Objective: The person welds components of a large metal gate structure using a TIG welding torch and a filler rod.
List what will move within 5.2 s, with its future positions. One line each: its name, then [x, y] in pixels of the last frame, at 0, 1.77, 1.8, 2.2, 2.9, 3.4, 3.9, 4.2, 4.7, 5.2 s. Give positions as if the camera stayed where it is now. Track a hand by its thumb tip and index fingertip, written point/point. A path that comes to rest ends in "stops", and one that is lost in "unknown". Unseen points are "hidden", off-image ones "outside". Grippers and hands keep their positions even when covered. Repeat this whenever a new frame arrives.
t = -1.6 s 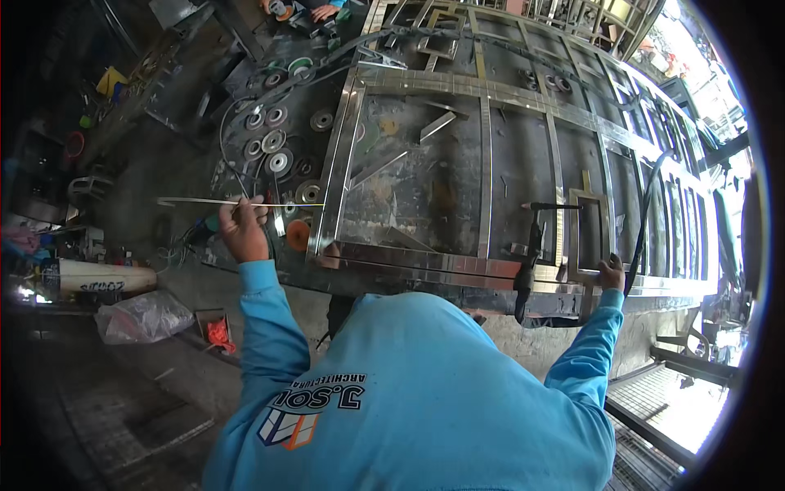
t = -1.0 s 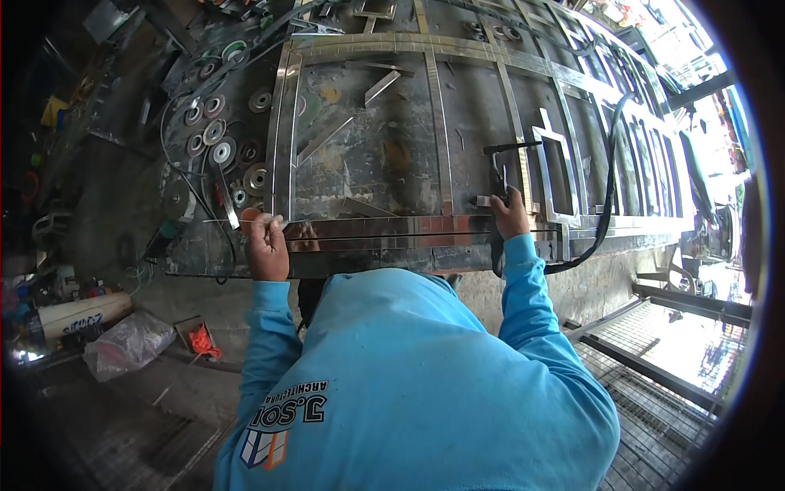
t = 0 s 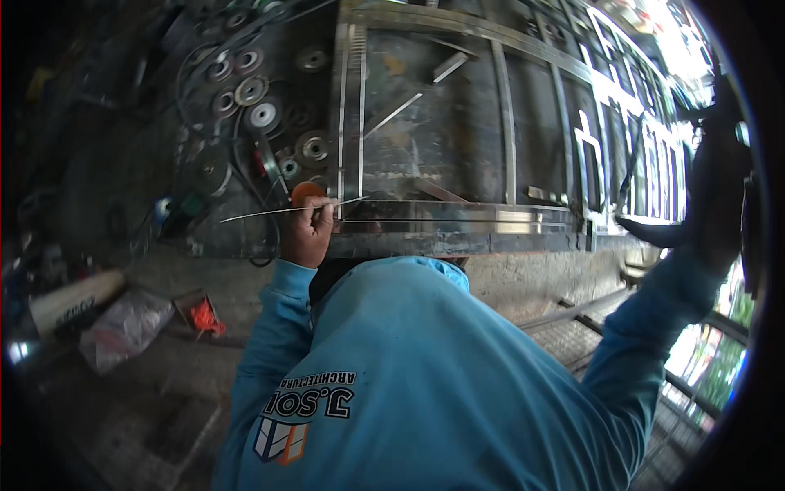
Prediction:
thin metal filler rod: [296, 209] [367, 264] stops
left hand: [331, 204]/[330, 202] [352, 222]/[360, 202] stops

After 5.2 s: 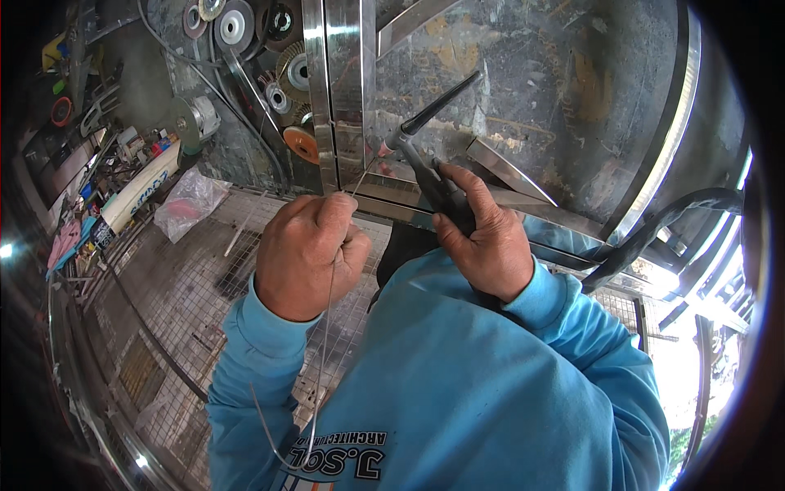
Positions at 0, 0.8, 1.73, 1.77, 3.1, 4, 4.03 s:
left hand: [339, 228]/[351, 200] [359, 195]/[353, 175] [356, 196]/[351, 184] [354, 198]/[349, 187] [358, 190]/[356, 178] stops

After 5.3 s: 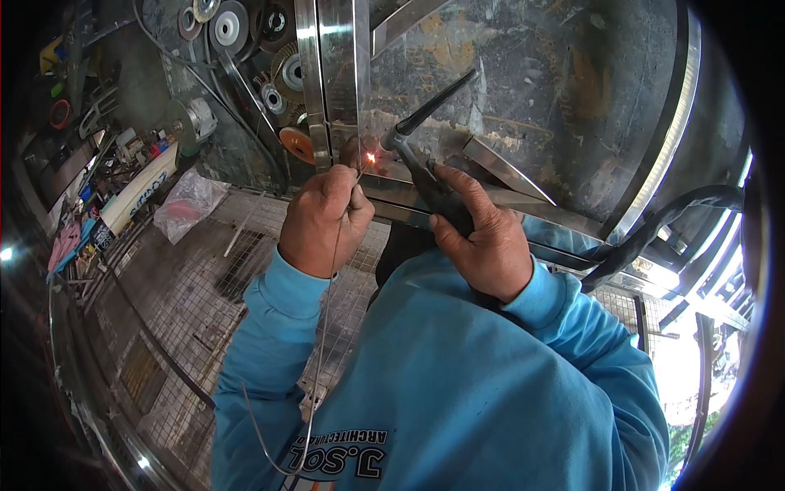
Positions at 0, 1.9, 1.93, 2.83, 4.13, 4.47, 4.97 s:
left hand: [354, 191]/[354, 174] [356, 194]/[349, 186] [357, 196]/[349, 190] [351, 191]/[348, 175] [352, 192]/[346, 184] [353, 190]/[352, 175] [353, 190]/[349, 175]

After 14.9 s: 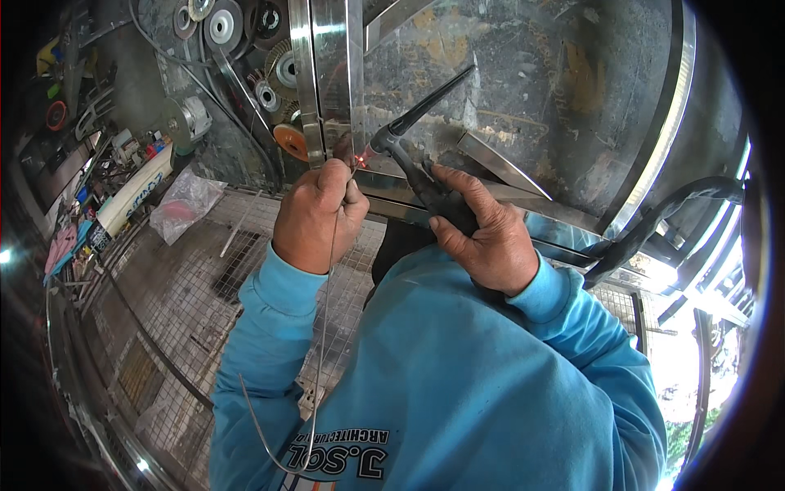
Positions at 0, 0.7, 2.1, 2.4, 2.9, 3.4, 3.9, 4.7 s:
thin metal filler rod: [325, 317] [327, 318] [327, 318] [324, 317] [325, 318] [326, 318] [298, 317] [289, 316]
left hand: [348, 185]/[345, 171] [355, 184]/[351, 171] [351, 184]/[348, 170] [347, 184]/[344, 173] [349, 185]/[341, 175] [348, 185]/[344, 173] [351, 187]/[341, 180] [342, 200]/[331, 194]
right hand: [438, 225]/[440, 169] [439, 226]/[440, 170] [437, 227]/[440, 171] [438, 227]/[439, 169] [438, 228]/[438, 170] [439, 228]/[439, 172] [437, 229]/[435, 171] [447, 226]/[459, 159]

